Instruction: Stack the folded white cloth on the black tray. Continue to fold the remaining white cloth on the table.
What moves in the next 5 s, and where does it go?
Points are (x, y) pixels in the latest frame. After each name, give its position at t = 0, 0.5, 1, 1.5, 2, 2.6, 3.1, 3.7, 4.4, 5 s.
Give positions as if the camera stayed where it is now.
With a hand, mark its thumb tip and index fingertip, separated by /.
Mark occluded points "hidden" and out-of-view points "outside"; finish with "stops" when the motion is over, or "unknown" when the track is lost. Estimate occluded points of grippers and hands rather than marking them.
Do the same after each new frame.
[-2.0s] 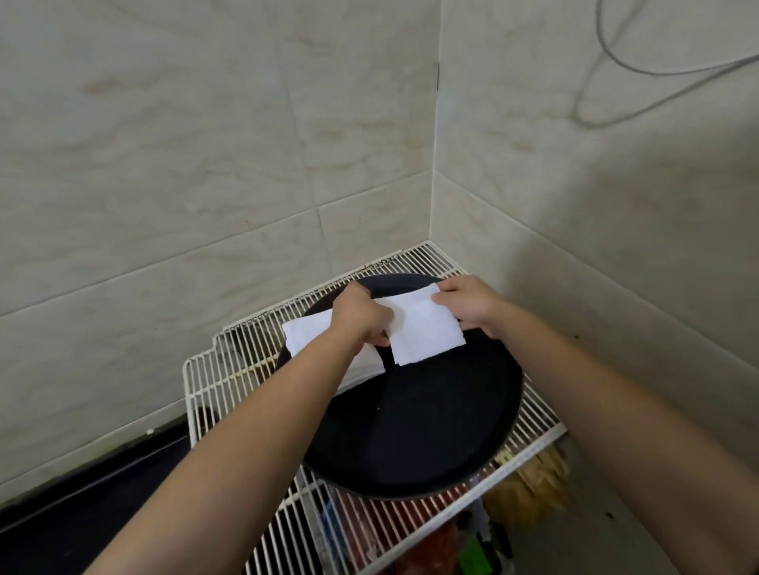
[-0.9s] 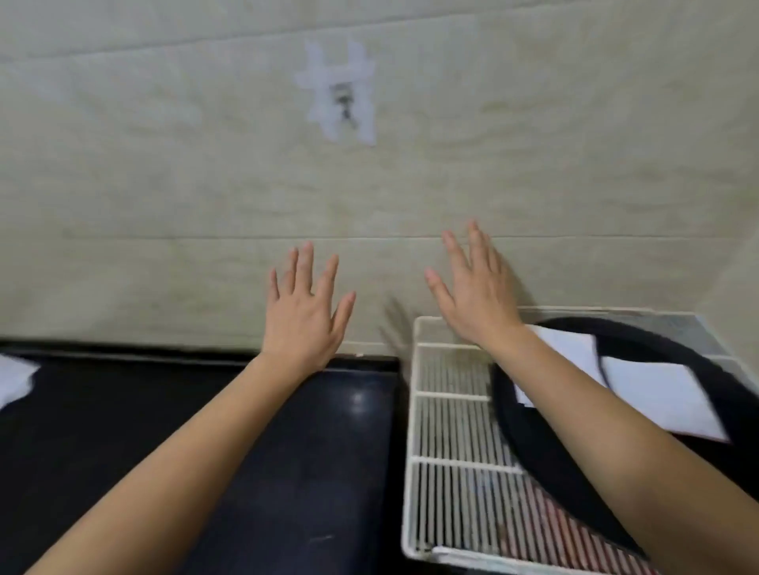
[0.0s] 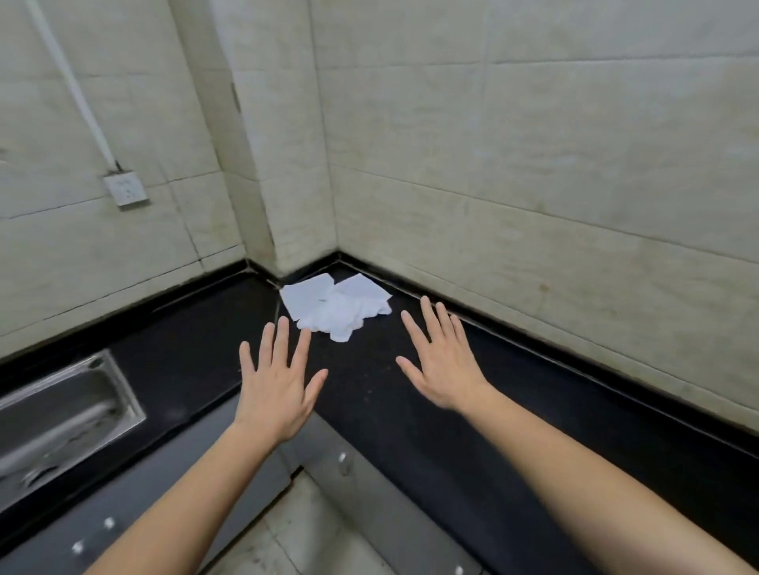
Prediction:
white square cloth: (306, 295) (306, 295) (306, 295) (300, 308) (281, 318) (242, 315) (226, 279) (231, 360) (236, 354) (232, 351)
left hand: (322, 370)/(300, 340) (258, 338)/(246, 310) (239, 335)/(232, 319) (250, 326)/(260, 302) (241, 331)/(245, 328) (200, 293)/(208, 294) (177, 266)/(179, 260) (171, 414)/(185, 395) (189, 340)/(190, 340) (193, 333)/(189, 331)
right hand: (401, 355)/(409, 310) (329, 325)/(336, 298) (288, 320)/(292, 308) (290, 354)/(289, 335) (298, 346)/(291, 333) (260, 286)/(257, 290) (247, 256)/(247, 258) (261, 362)/(262, 365) (257, 322)/(259, 320) (252, 318)/(256, 313)

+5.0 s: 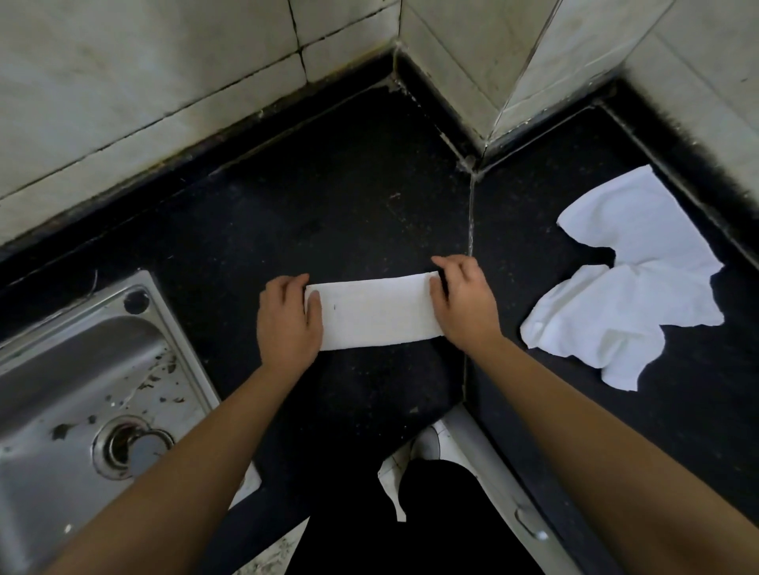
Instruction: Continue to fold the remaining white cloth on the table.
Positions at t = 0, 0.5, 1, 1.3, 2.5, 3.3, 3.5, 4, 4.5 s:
white square cloth: (376, 312) (372, 313) (385, 310) (389, 313) (336, 310) (336, 320) stops
left hand: (314, 294)/(302, 276) (342, 318)/(331, 280) (384, 334)/(370, 274) (389, 341)/(374, 272) (285, 306)/(290, 303) (306, 317)/(297, 309) (325, 324)/(318, 284) (324, 340)/(309, 290) (318, 353)/(301, 310)
right hand: (435, 279)/(438, 256) (404, 313)/(411, 272) (431, 308)/(446, 309) (436, 309)/(444, 312) (320, 310)/(324, 304) (367, 322)/(368, 306) (358, 325)/(361, 284) (358, 330)/(374, 281) (361, 306)/(364, 311)

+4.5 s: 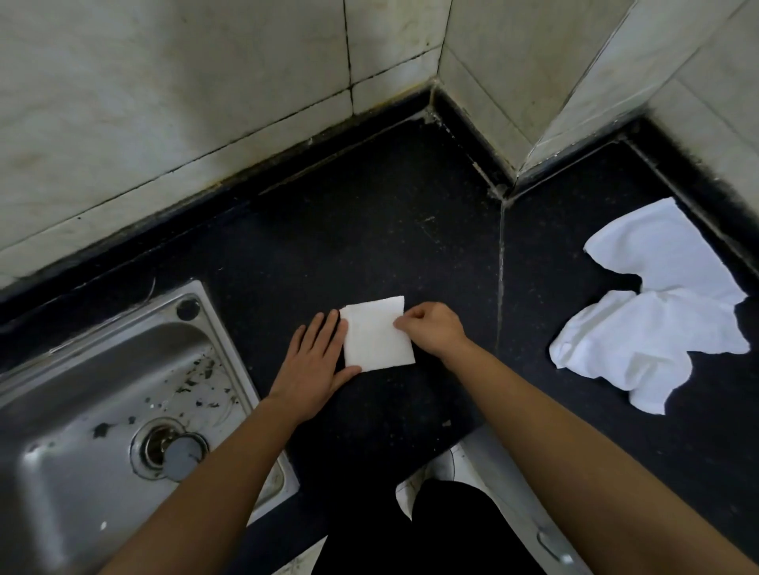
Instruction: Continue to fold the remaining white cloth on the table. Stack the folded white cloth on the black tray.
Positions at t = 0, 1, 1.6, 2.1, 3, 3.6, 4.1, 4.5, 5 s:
white square cloth: (377, 334) (492, 349) outside outside hidden hidden hidden hidden hidden
left hand: (357, 364)/(339, 323) (460, 329)/(477, 330) outside outside unknown
right hand: (398, 321)/(401, 326) (527, 350)/(519, 334) outside outside unknown

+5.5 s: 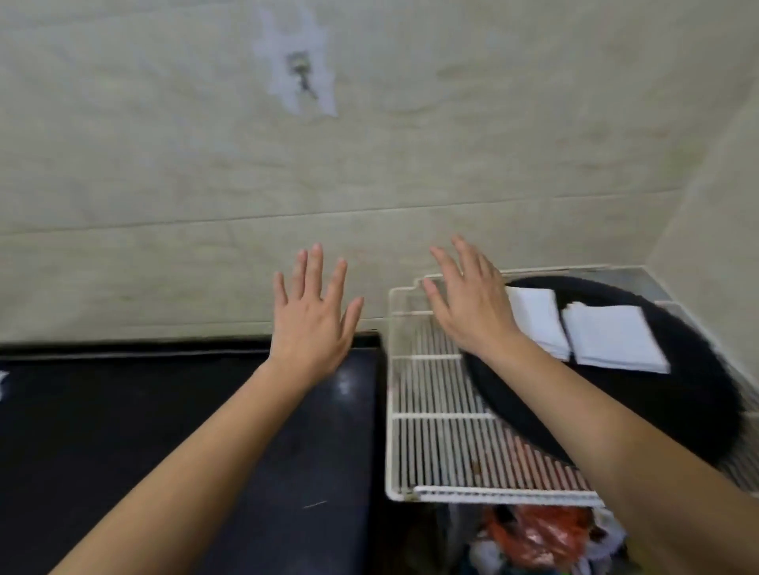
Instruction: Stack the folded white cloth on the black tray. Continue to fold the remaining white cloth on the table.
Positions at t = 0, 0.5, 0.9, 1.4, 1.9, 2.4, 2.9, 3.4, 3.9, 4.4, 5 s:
left hand: (357, 302)/(337, 268) outside outside outside outside outside outside outside outside outside outside
right hand: (430, 281)/(439, 255) outside outside outside outside outside outside outside outside outside outside

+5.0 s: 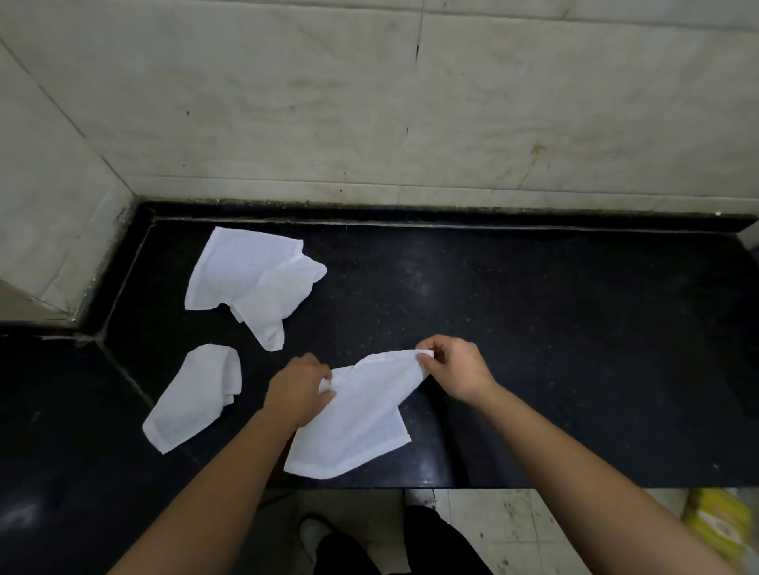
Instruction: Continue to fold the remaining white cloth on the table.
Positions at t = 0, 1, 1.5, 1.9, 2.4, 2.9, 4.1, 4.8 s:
white square cloth: (353, 413) (369, 330) (370, 371) (374, 410) (369, 384) stops
left hand: (334, 385)/(331, 371) (307, 276)/(307, 274) (318, 436)/(318, 435) (326, 484)/(331, 480) (311, 378)/(306, 373) (310, 366)/(306, 361) (351, 376)/(342, 349) (359, 383)/(347, 354)
right hand: (423, 354)/(417, 356) (433, 295)/(429, 292) (442, 408)/(436, 404) (447, 451)/(446, 448) (415, 354)/(417, 349) (414, 341)/(413, 335) (366, 373)/(369, 344) (413, 365)/(429, 362)

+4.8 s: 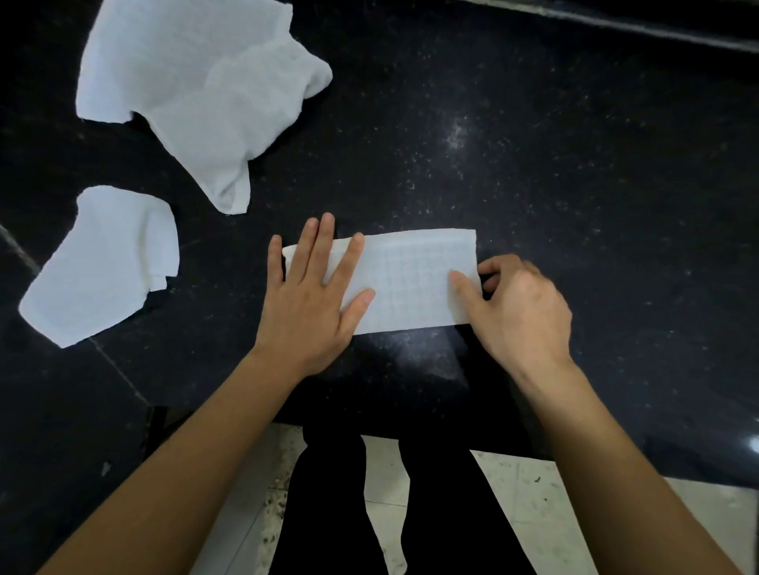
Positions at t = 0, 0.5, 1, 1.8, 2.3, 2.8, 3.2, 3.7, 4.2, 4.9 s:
white square cloth: (385, 282) (387, 281) (341, 285) (325, 291) (332, 290) (335, 290) (334, 291) (336, 286) (452, 327) outside
left hand: (368, 288)/(353, 235) (393, 322)/(377, 242) (197, 246)/(201, 229) (278, 275)/(269, 239) (310, 309)/(290, 235) (316, 326)/(292, 238) (317, 325)/(291, 238) (312, 324)/(290, 238) (335, 271)/(345, 258) outside
right hand: (460, 271)/(485, 269) (458, 255)/(456, 258) (386, 246)/(385, 243) (359, 278)/(350, 247) (343, 309)/(363, 236) (346, 293)/(379, 226) (371, 285)/(372, 286) (347, 271)/(350, 262) (497, 344)/(473, 301) outside

